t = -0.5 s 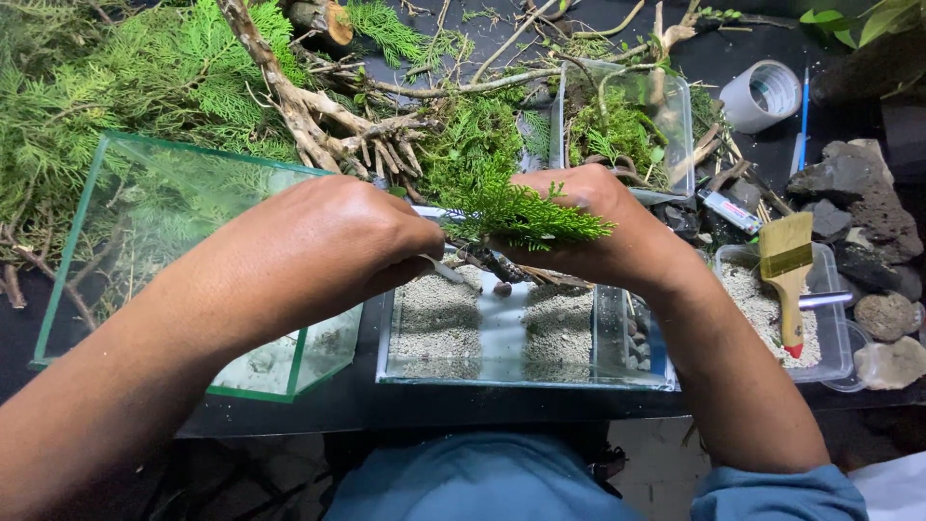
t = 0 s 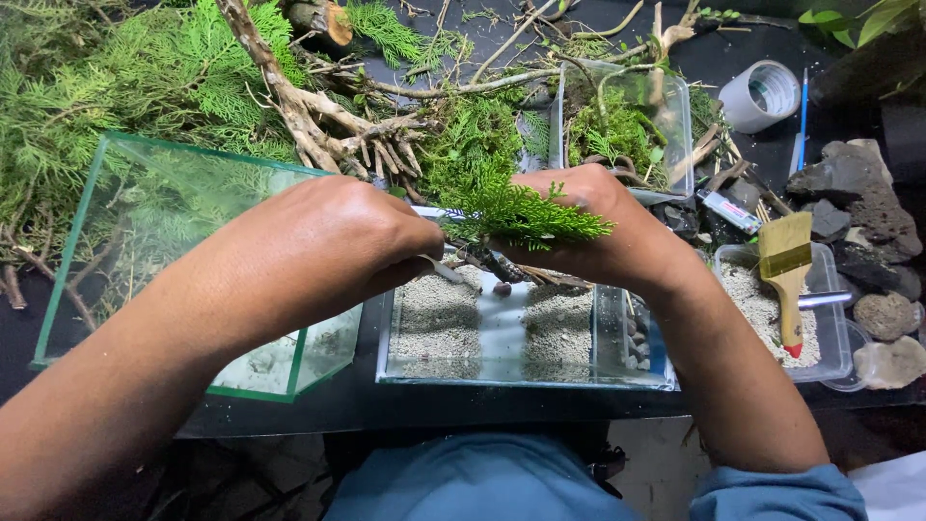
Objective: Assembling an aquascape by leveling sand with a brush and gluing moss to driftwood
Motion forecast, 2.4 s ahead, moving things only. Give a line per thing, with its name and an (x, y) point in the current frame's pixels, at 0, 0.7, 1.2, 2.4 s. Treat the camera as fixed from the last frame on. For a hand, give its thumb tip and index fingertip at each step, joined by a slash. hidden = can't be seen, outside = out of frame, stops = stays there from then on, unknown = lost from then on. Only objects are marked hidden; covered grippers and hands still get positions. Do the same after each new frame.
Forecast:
right hand: (492, 243)/(510, 233) (491, 244)/(508, 232) (492, 246)/(506, 231) (499, 267)/(504, 227)

